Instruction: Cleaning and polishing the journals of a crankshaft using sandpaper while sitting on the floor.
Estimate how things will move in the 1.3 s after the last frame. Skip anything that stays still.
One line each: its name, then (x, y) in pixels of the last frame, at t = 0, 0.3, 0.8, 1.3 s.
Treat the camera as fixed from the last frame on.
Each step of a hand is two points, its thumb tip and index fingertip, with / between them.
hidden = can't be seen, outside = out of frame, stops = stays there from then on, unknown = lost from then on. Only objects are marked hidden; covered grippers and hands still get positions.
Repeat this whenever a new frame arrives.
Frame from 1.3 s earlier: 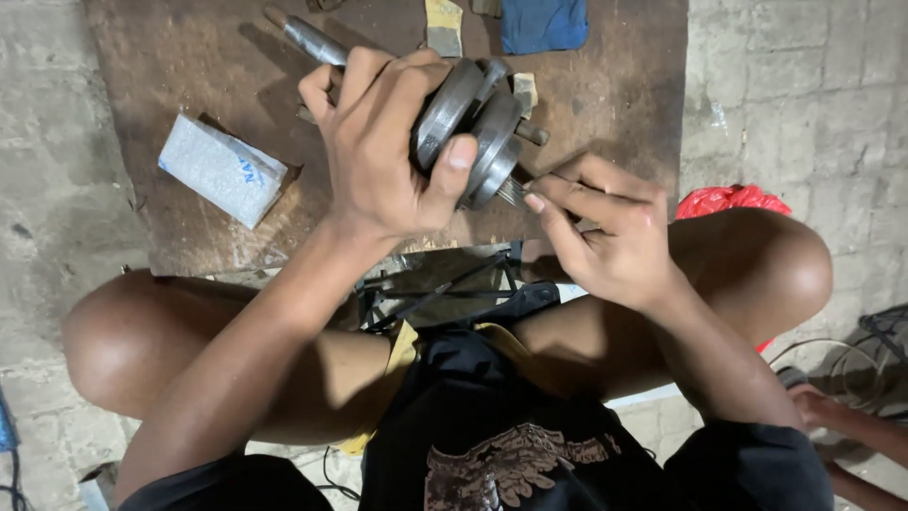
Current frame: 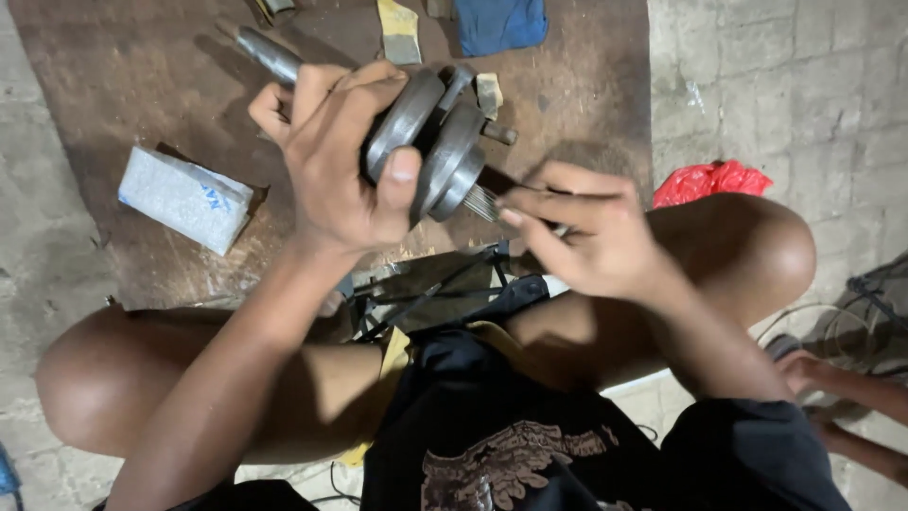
steel crankshaft with connecting rod: (421, 138) (415, 154) (415, 161) (415, 166)
small folded sandpaper piece: (501, 204) (522, 205) (500, 217) (491, 224)
left hand: (404, 157)/(414, 93) (390, 193)/(407, 110) (407, 223)/(392, 128) (456, 250)/(400, 109)
right hand: (513, 217)/(501, 209) (536, 216)/(526, 208) (515, 222)/(509, 210) (503, 233)/(500, 223)

